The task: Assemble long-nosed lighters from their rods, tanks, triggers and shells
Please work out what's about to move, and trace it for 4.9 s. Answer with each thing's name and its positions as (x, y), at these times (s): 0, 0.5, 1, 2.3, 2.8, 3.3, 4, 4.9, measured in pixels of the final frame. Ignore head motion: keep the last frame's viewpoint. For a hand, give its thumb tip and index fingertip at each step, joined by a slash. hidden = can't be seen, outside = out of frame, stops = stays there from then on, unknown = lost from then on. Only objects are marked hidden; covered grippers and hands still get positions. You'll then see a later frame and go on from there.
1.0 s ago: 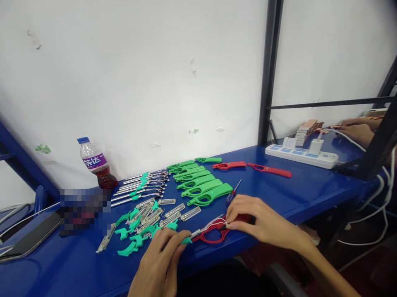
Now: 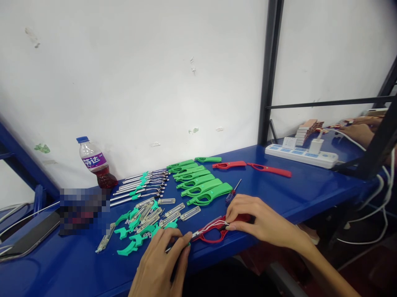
metal rod with green collar: (179, 245) (178, 246) (178, 247) (176, 249) (176, 249) (175, 248) (161, 256) (161, 256)
left hand: (185, 249)/(194, 233) (184, 249)/(194, 237) (182, 246)/(193, 242) (184, 246)/(193, 240) (185, 247)/(193, 236) (171, 247)/(182, 232) (160, 242)/(171, 240) (165, 224)/(163, 215)

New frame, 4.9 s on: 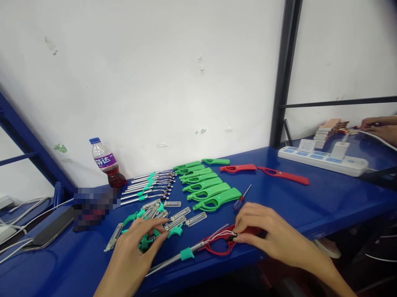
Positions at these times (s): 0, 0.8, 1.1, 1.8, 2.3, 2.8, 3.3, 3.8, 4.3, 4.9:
red lighter shell half: (231, 238) (230, 239) (231, 237) (235, 237) (235, 237) (238, 246) stops
teal plastic trigger: (175, 231) (177, 226) (210, 239) (225, 240) (225, 240) (228, 244) stops
left hand: (170, 230)/(169, 220) (172, 228)/(173, 222) (198, 238)/(208, 238) (213, 237)/(225, 239) (213, 235)/(224, 238) (215, 237)/(227, 241) (212, 244)/(232, 241) (214, 242)/(233, 242) stops
right hand: (234, 239)/(238, 240) (234, 239)/(239, 240) (234, 239)/(238, 239) (236, 237)/(240, 239) (234, 238)/(238, 241) (237, 247)/(242, 248) stops

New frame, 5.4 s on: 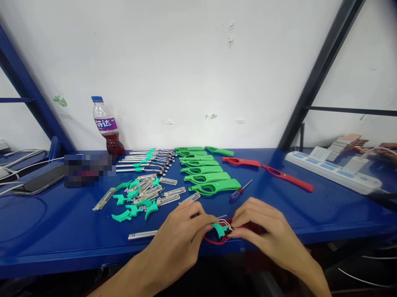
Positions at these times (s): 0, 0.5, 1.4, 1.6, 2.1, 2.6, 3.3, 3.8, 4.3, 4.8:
left hand: (208, 222)/(221, 226) (205, 222)/(220, 226) (205, 223)/(223, 227) (206, 223)/(222, 227) (205, 226)/(226, 227) (216, 237)/(223, 232) (218, 231)/(223, 230) (218, 232)/(223, 229) (218, 232)/(223, 232) (204, 230)/(218, 226)
right hand: (230, 232)/(235, 233) (231, 233)/(230, 232) (230, 231)/(230, 237) (231, 231)/(231, 238) (233, 234)/(230, 237) (231, 235)/(233, 240) (235, 230)/(231, 238) (237, 231)/(237, 239) (234, 235)/(238, 243) (237, 225)/(231, 223)

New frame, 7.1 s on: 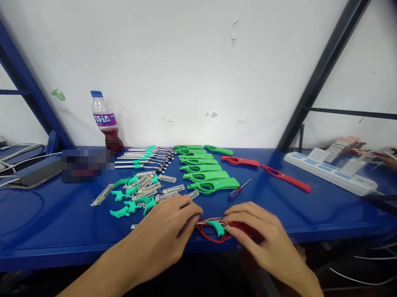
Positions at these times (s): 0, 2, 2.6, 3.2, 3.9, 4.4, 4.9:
red lighter shell half: (231, 229) (219, 234) stops
metal rod with green collar: (135, 226) (159, 230) stops
clear lighter fuel tank: (192, 196) (192, 196) (189, 199) (185, 201) (184, 190) stops
left hand: (196, 216)/(205, 219) (156, 185)/(155, 195) (152, 192)/(157, 199) (153, 190)/(158, 198) (153, 192)/(159, 198) (151, 190)/(158, 197) (155, 194)/(160, 198)
right hand: (229, 227)/(224, 225) (219, 244)/(204, 234) (196, 199)/(187, 199) (193, 198)/(191, 203) (189, 193)/(189, 196) stops

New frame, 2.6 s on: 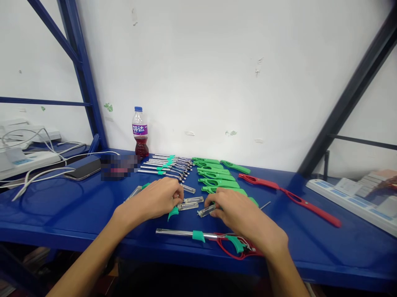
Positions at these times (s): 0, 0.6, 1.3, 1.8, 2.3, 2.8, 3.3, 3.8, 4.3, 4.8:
clear lighter fuel tank: (207, 210) (204, 212) (206, 201) (206, 201) (206, 202) (206, 202) (205, 195) (206, 186) (209, 183) (204, 184)
left hand: (176, 199)/(179, 206) (176, 197)/(180, 205) (176, 198)/(181, 205) (174, 196)/(180, 204) (178, 200)/(182, 205) (180, 195)/(179, 202) (195, 185)/(199, 188) (196, 178)/(198, 183) (199, 179)/(199, 182) (202, 183)/(190, 181)
right hand: (215, 212)/(207, 210) (213, 210)/(211, 214) (211, 204)/(211, 207) (211, 205)/(211, 209) (210, 205)/(212, 209) (211, 205)/(213, 209) (209, 199)/(209, 201) (208, 189)/(205, 185) (212, 184)/(209, 182) (215, 187)/(204, 186)

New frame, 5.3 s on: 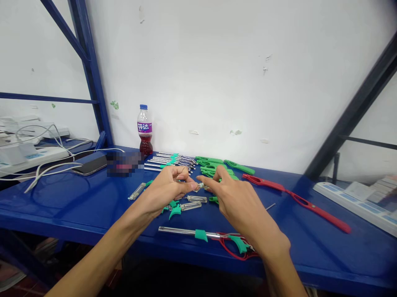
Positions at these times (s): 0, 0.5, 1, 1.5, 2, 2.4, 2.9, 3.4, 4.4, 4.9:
metal rod with green collar: (188, 233) (188, 233) (188, 233) (188, 233) (187, 231) (186, 225) (184, 222) stops
clear lighter fuel tank: (203, 186) (202, 187) (208, 187) (242, 186) (260, 185) (264, 185) (255, 204) (254, 209) (256, 213) (256, 215)
left hand: (203, 187)/(177, 181) (201, 187)/(172, 182) (207, 185)/(179, 184) (221, 193)/(210, 197) (227, 235)/(239, 221) (226, 229)/(238, 220) (227, 219)/(235, 223) (237, 214)/(242, 222) (236, 215)/(239, 224) (235, 216)/(240, 223)
right hand: (223, 189)/(200, 180) (223, 191)/(201, 182) (219, 187)/(208, 188) (242, 191)/(239, 190) (261, 191)/(254, 188) (262, 188)/(256, 185) (256, 206)/(253, 205) (253, 208)/(248, 208) (253, 213)/(247, 215) (252, 216)/(246, 216)

